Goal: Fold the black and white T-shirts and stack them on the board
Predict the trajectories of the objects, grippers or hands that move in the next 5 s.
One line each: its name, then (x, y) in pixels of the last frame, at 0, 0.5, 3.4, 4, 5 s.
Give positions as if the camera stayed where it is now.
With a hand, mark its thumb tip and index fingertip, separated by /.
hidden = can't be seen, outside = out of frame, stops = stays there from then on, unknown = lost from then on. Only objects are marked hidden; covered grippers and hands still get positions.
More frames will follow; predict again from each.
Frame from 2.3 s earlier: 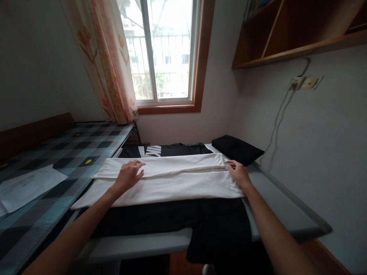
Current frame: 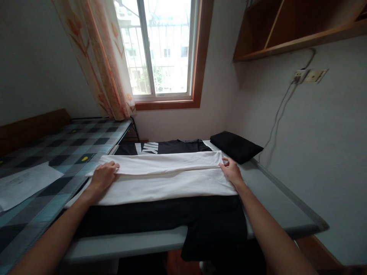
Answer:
white T-shirt: (159, 177) (160, 177) (175, 176) (182, 176) (182, 175)
left hand: (114, 172)/(118, 170) (95, 175)/(101, 175) (130, 160)/(125, 156) (156, 170)/(148, 173) (157, 167)/(154, 169)
right hand: (220, 164)/(222, 160) (222, 161)/(225, 157) (204, 158)/(207, 153) stops

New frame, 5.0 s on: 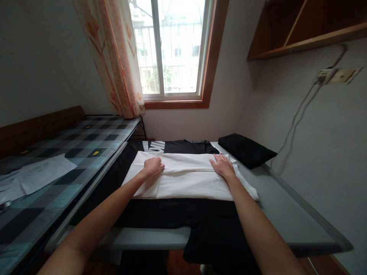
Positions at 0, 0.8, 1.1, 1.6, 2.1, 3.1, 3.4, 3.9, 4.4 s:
white T-shirt: (187, 176) (182, 176) (179, 173) (180, 167) stops
left hand: (162, 165)/(160, 167) (143, 159)/(137, 153) (141, 157)/(135, 151) (139, 156)/(136, 151) (163, 160)/(158, 156) (162, 151)/(161, 152) (154, 152)/(150, 149) (170, 159)/(171, 152) (163, 160)/(163, 152)
right hand: (211, 160)/(215, 155) (209, 159)/(213, 154) (206, 155)/(209, 151) (205, 152)/(205, 150) stops

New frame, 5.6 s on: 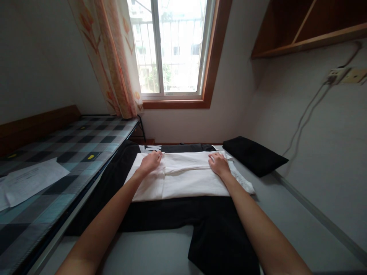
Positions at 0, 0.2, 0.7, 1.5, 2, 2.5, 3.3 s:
left hand: (161, 156)/(162, 156) (158, 157)/(157, 154) (170, 173)/(160, 176) (161, 183)/(158, 184) (170, 171)/(163, 175) (166, 166)/(166, 164) (171, 163)/(170, 161)

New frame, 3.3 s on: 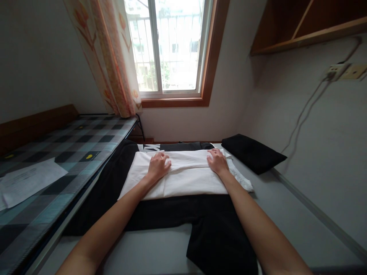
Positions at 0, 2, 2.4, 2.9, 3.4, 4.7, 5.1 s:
white T-shirt: (183, 173) (181, 173) (168, 174) (167, 172) (166, 171) (165, 174) (165, 175)
left hand: (169, 161)/(169, 159) (175, 166)/(173, 159) (175, 165)/(174, 161) (191, 192)/(192, 182) (181, 190)/(185, 189) (165, 169)/(164, 168) (167, 168)/(164, 167)
right hand: (209, 155)/(208, 151) (223, 159)/(224, 154) (182, 161)/(185, 160) (187, 148)/(185, 147) (182, 147)/(182, 148) (173, 150)/(176, 150) (173, 150)/(176, 151)

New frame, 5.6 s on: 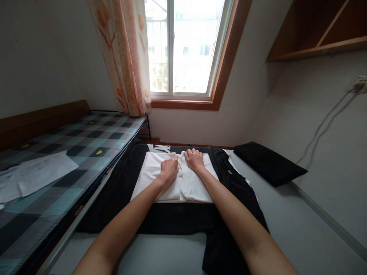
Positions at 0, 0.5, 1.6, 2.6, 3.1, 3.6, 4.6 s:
white T-shirt: (175, 178) (176, 179) (174, 177) (175, 178) (178, 178) (178, 177) (215, 180)
left hand: (177, 166)/(176, 158) (182, 167)/(177, 163) (176, 193)/(175, 190) (188, 169)/(185, 173) (209, 198)/(210, 181) (208, 193)/(209, 182) (194, 182)/(195, 171)
right hand: (185, 153)/(187, 154) (185, 154)/(187, 154) (185, 154)/(187, 154) (184, 152)/(185, 150) (207, 158)/(210, 162) (204, 161)/(207, 166) (238, 170)/(239, 164)

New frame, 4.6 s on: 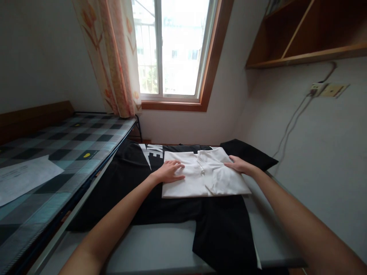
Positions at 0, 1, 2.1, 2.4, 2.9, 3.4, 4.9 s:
white T-shirt: (204, 174) (179, 174) (181, 175) (195, 168) (198, 167) stops
left hand: (185, 177)/(185, 167) (171, 157)/(167, 153) (166, 156)/(167, 150) (168, 155)/(168, 156) (176, 165)/(172, 162) (179, 164)/(172, 168) (183, 172)/(184, 162)
right hand: (223, 164)/(224, 159) (183, 168)/(182, 161) (190, 182)/(194, 160) (208, 161)/(214, 146) (213, 162)/(215, 156) (218, 160)/(222, 158) (214, 161)/(217, 160)

